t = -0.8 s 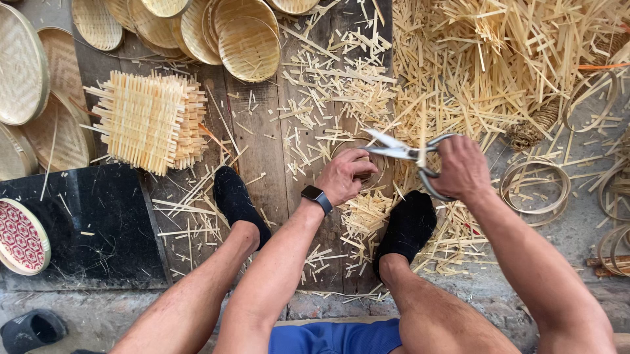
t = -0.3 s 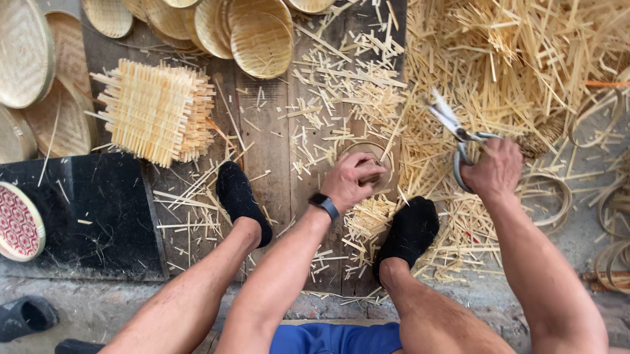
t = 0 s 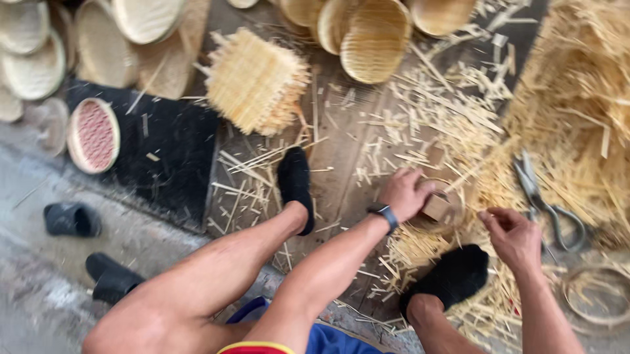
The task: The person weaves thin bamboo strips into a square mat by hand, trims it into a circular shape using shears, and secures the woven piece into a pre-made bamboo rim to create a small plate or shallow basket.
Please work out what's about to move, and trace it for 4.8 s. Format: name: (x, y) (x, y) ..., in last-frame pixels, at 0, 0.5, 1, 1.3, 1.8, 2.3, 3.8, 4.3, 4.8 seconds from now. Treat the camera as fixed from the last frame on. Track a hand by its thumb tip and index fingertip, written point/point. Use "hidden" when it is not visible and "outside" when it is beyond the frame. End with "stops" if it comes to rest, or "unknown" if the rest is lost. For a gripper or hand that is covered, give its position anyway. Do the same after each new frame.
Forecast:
round wooden mold with block handle: (439, 206) (440, 212) (434, 214) (418, 216) (426, 202) (426, 204) (429, 199) (413, 188) (415, 189)
small rimmed bamboo plate: (436, 208) (436, 214) (431, 216) (415, 217) (423, 204) (423, 197) hidden hidden hidden
square woven bamboo mat: (251, 79) (251, 79) (251, 79) (251, 79) (251, 79) (251, 79) (251, 79) (251, 79) (236, 68)
left hand: (434, 184)/(424, 168) (435, 194)/(428, 185) (422, 190)/(419, 186) (402, 211)/(403, 211) (407, 194)/(413, 197) (409, 189)/(411, 186) (416, 188)/(417, 189) (317, 104)/(311, 99) (219, 88)/(217, 91)
right hand: (484, 216)/(490, 215) (466, 205)/(466, 209) (464, 215)/(464, 216) (444, 226)/(440, 231) (448, 215)/(446, 218) (447, 203)/(447, 209) (463, 204)/(442, 195) (434, 200)/(432, 200) (436, 200)/(433, 201)

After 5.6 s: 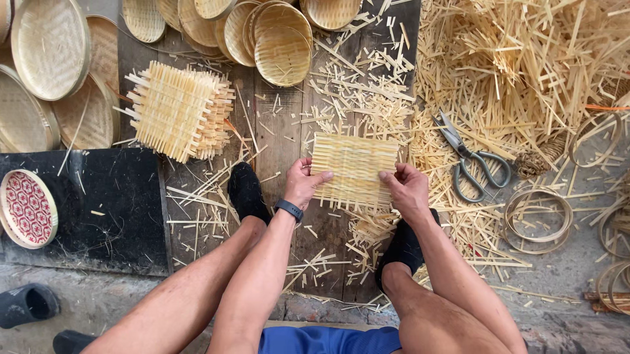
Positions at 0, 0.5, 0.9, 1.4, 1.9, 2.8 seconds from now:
square woven bamboo mat: (353, 170) (357, 178) (368, 199) stops
bamboo rim ring: (596, 141) (596, 141) (603, 171) (539, 209) (413, 283) (360, 307)
left hand: (329, 173)/(318, 161) (329, 182)/(323, 170) (304, 179)/(284, 165) (327, 170)/(327, 161) (354, 187)/(363, 188) (297, 165)/(328, 206)
right hand: (381, 173)/(385, 170) (392, 178)/(398, 172) (557, 187)/(565, 186) (494, 185)/(488, 190) (405, 240)/(400, 218) (327, 230)/(331, 219)

